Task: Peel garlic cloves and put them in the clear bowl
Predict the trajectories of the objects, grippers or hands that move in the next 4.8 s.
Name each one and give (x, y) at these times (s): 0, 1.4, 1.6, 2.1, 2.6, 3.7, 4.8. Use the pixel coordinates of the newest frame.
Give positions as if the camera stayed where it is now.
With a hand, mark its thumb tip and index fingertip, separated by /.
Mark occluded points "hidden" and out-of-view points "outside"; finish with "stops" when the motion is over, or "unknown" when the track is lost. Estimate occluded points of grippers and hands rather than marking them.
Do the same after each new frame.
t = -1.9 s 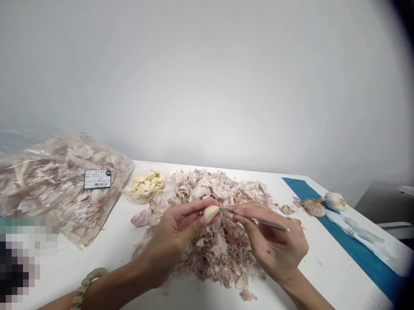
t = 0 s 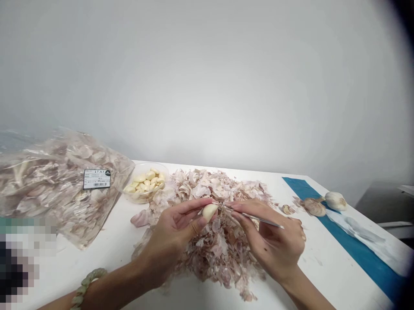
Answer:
metal tweezers: (254, 216) (246, 223) (245, 223) (245, 225) (247, 228) (245, 224) (244, 225)
left hand: (210, 216)/(211, 201) (209, 214)/(212, 200) (208, 214)/(211, 200) (207, 213)/(211, 200) (207, 214)/(210, 200) (205, 213)/(210, 201) (202, 213)/(210, 200)
right hand: (237, 215)/(234, 210) (231, 222)/(226, 216) (230, 223)/(224, 217) (232, 222)/(224, 221) (235, 223)/(225, 222) (231, 223)/(224, 221) (229, 222)/(222, 219)

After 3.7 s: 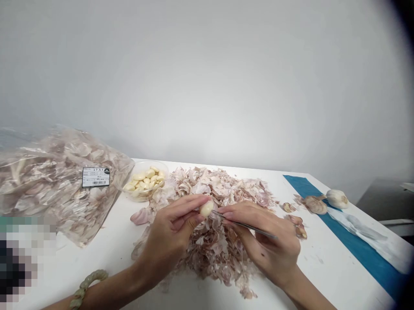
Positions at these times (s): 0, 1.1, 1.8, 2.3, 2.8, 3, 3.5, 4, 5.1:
pale peeled garlic clove: (206, 208) (207, 207) (207, 208) (206, 205) (205, 203) (204, 203) (204, 202) (203, 200) (206, 202)
metal tweezers: (245, 223) (244, 223) (245, 228) (244, 230) (243, 233) (243, 232) (251, 229) (251, 208) (248, 212)
left hand: (204, 211)/(210, 199) (202, 211)/(210, 198) (202, 211)/(209, 198) (204, 209)/(208, 196) (206, 207)/(207, 194) (207, 206)/(208, 193) (202, 202)/(205, 192) (197, 199)/(205, 192) (206, 202)/(207, 195)
right hand: (232, 221)/(224, 220) (230, 221)/(222, 218) (234, 223)/(223, 224) (236, 227)/(223, 227) (235, 228)/(221, 229) (235, 229)/(222, 229) (239, 223)/(229, 222) (240, 209)/(236, 203) (232, 213)/(230, 205)

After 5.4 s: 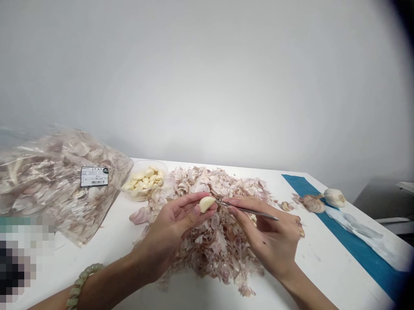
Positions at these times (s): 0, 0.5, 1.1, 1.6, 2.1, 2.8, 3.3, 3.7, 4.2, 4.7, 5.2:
pale peeled garlic clove: (206, 203) (206, 210) (208, 214) (209, 218) (210, 222) (211, 217) (209, 217) (203, 208) (203, 208) (204, 209) (205, 213)
metal tweezers: (247, 210) (245, 213) (241, 200) (239, 203) (240, 203) (257, 235) (255, 241) (251, 243) (255, 232) (255, 225) (258, 218)
left hand: (206, 203)/(209, 195) (213, 211)/(211, 203) (213, 214)/(214, 209) (213, 217)/(215, 206) (215, 224)/(219, 206) (210, 206)/(212, 197) (220, 224)/(211, 208) (216, 216)/(204, 197) (213, 220)/(207, 194) (216, 221)/(209, 201) (220, 225)/(213, 203)
right hand: (234, 211)/(231, 204) (233, 214)/(227, 208) (233, 201)/(234, 202) (234, 200)/(236, 205) (237, 201)/(240, 208) (243, 227)/(235, 223) (241, 233)/(229, 226) (240, 237)/(227, 231) (238, 227)/(234, 225) (238, 223)/(235, 219) (240, 216)/(238, 212)

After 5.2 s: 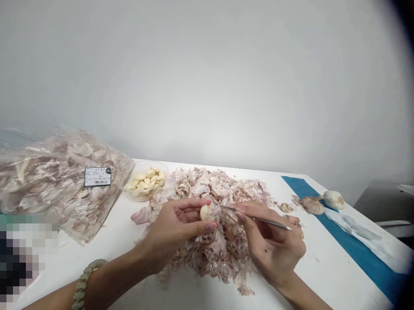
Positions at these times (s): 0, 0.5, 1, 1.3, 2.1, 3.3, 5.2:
metal tweezers: (257, 218) (263, 214) (253, 204) (242, 213) (240, 210) (245, 213) (248, 193)
left hand: (220, 224)/(213, 203) (224, 233)/(217, 211) (221, 227)/(213, 197) (218, 223)/(211, 198) (217, 224)/(212, 202) (214, 222)/(207, 202) (154, 171)/(153, 162)
right hand: (239, 216)/(238, 211) (248, 209)/(248, 204) (240, 205)/(237, 199) (231, 214)/(227, 209) (229, 213)/(225, 207) (232, 215)/(229, 214) (247, 192)/(234, 189)

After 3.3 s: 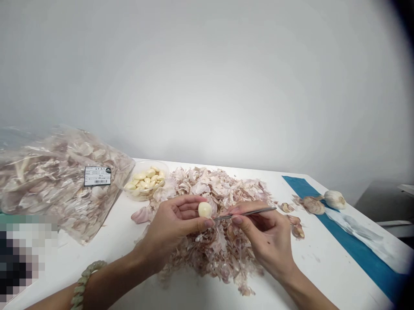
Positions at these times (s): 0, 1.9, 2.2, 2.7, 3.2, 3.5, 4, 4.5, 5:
metal tweezers: (246, 214) (248, 193) (276, 186) (309, 201) hidden hidden hidden hidden hidden
pinkish unpeeled garlic clove: (294, 220) (294, 220) (294, 220) (294, 220) (292, 218) (271, 191) (193, 199) (199, 196) (201, 197)
left hand: (215, 222)/(207, 202) (154, 170)/(154, 161) unknown
right hand: (233, 215)/(229, 214) (248, 192)/(234, 189) (285, 182)/(263, 177) (304, 210)/(293, 210) (291, 216)/(291, 220) (268, 197)/(264, 191) (206, 208)/(195, 197) (206, 207)/(205, 190) (205, 212)/(202, 189)

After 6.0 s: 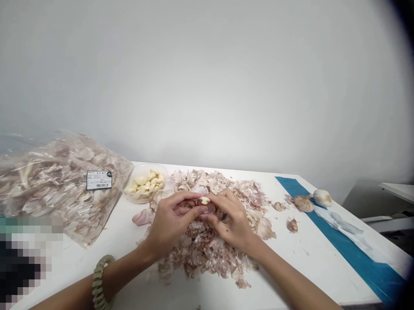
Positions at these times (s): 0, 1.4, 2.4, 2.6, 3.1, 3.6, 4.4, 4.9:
left hand: (206, 207)/(206, 197) (202, 207)/(203, 195) (205, 207)/(206, 191) (206, 206)/(205, 192) (207, 209)/(207, 193) (206, 207)/(206, 189) stops
right hand: (204, 214)/(201, 194) (211, 205)/(205, 193) (211, 203)/(207, 193) (211, 203)/(206, 192) (208, 206)/(205, 193) (212, 202)/(207, 189) (211, 203)/(207, 190) (209, 205)/(206, 194)

